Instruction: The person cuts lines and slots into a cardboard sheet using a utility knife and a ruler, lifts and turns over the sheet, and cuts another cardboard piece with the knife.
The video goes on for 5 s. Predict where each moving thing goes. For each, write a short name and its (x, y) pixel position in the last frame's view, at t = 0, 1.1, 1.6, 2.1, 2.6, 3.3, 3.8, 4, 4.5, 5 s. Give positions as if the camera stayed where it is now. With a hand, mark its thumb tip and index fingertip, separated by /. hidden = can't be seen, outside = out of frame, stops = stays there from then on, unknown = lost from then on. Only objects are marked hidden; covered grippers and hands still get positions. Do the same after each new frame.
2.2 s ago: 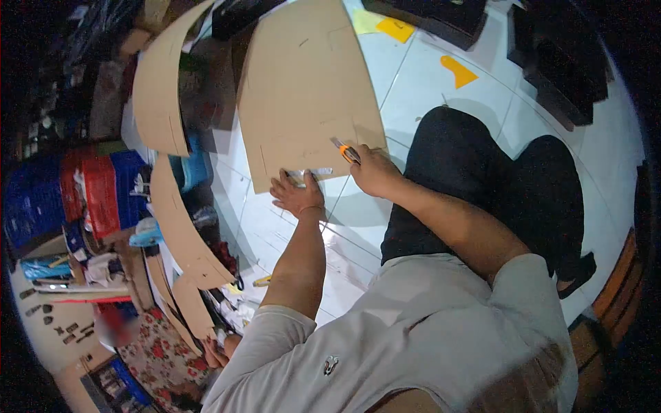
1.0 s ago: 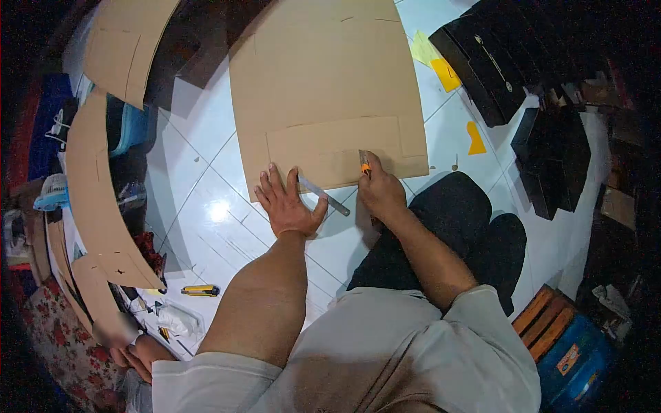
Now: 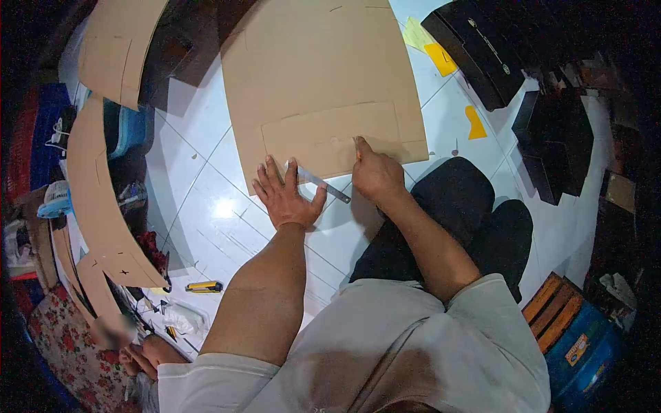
orange and black utility knife: (360, 158) (332, 162) (327, 164) (326, 164) (327, 164) (329, 163) (370, 141) (369, 140) stops
right hand: (361, 164)/(363, 140) (330, 168)/(334, 146) (326, 169)/(331, 145) (326, 172)/(330, 145) (324, 180)/(331, 146) (331, 175)/(332, 149) (366, 141)/(371, 135) (366, 142)/(374, 140) (366, 142)/(373, 143) (359, 143)/(371, 144)

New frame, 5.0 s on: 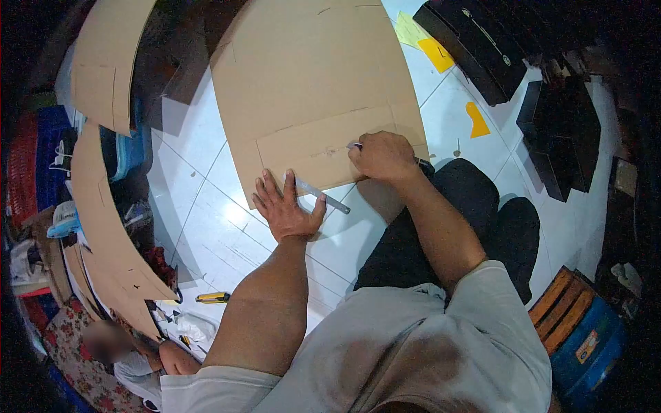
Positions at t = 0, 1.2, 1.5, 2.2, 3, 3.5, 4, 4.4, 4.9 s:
orange and black utility knife: (360, 147) (337, 146) (337, 147) (374, 134) (345, 153) (359, 133) (356, 127) (354, 118) (384, 104)
right hand: (355, 151)/(368, 151) (326, 153)/(334, 145) (328, 158)/(335, 148) (351, 118)/(356, 123) (339, 130)/(339, 125) (358, 111)/(349, 115) (356, 116)/(345, 117) (358, 102)/(341, 108) (387, 104)/(406, 79)

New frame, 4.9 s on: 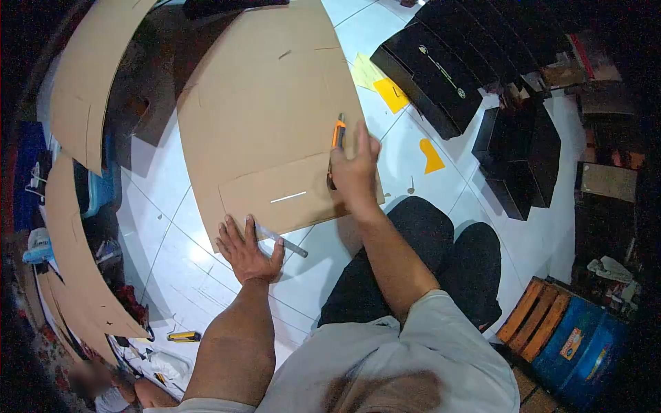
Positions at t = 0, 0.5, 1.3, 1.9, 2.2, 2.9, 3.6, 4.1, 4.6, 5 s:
orange and black utility knife: (337, 151) (342, 162) (342, 162) (342, 162) (342, 162) (342, 150) (334, 165) (325, 175) (275, 195) (270, 199)
large scored cardboard sheet: (272, 126) (272, 126) (272, 126) (272, 126) (272, 126) (272, 126) (246, 137) (251, 144) stops
left hand: (279, 243)/(249, 216) (280, 241)/(247, 216) (280, 243)/(247, 217) (280, 243)/(248, 216) (280, 243)/(248, 217) (266, 237)/(237, 220) (247, 229)/(200, 228) (234, 228)/(198, 223) (232, 230)/(201, 222) unknown
right hand: (340, 150)/(359, 124) (524, 155)/(521, 91) (534, 141)/(528, 99) (446, 111)/(438, 86) (379, 123)/(381, 108) (345, 166)/(360, 153) (332, 165)/(327, 167) (322, 179)/(313, 173) (278, 206)/(262, 183) (265, 202)/(257, 192)

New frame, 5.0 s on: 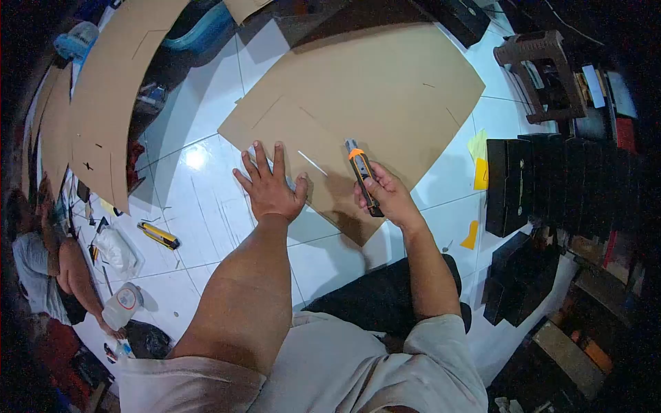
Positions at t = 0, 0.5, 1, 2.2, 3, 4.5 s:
orange and black utility knife: (365, 180) (364, 182) (361, 146) (354, 148) (364, 150) (362, 152)
right hand: (362, 180)/(357, 165) (360, 178)/(355, 171) (342, 156)/(334, 149) (337, 158)/(329, 155) (349, 164)/(337, 159) (345, 161)/(333, 157)

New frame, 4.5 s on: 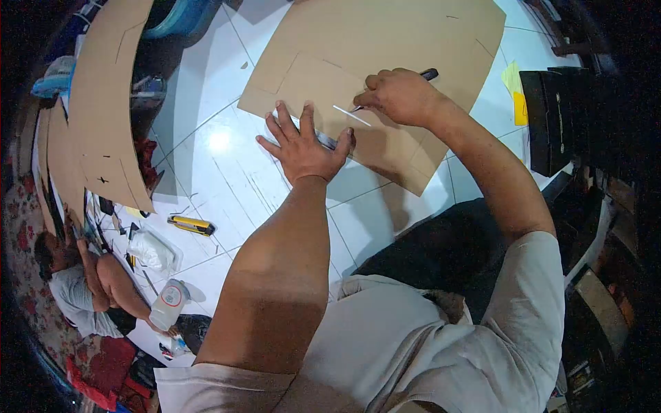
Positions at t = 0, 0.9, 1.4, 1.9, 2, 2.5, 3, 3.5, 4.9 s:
orange and black utility knife: (395, 92) (401, 99) (402, 102) (398, 98) (398, 100) (396, 96) (394, 92) (398, 95) (378, 113)
right hand: (377, 105)/(363, 103) (375, 108)/(364, 104) (381, 113)/(370, 107) (379, 110)/(366, 103) (378, 112)/(364, 105) (375, 110)/(363, 103) (376, 106)/(364, 102) (374, 107)/(364, 101) (380, 118)/(369, 105)

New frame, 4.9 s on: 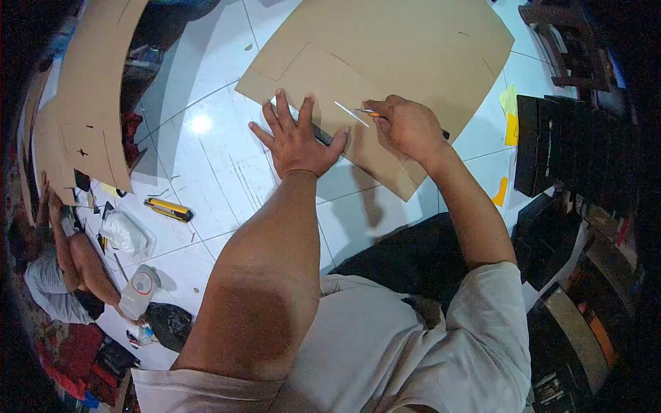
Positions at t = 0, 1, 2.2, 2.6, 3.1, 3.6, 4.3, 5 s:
orange and black utility knife: (378, 116) (370, 122) (391, 132) (396, 137) (393, 136) (391, 137) (382, 142) (384, 144)
steel ruler: (320, 134) (319, 134) (334, 141) stops
right hand: (380, 121)/(371, 106) (378, 131)/(373, 114) (395, 139)/(389, 120) (398, 142)/(392, 122) (400, 148)/(394, 127) (395, 143)/(391, 127) (384, 155)/(390, 136) (386, 158)/(393, 137)

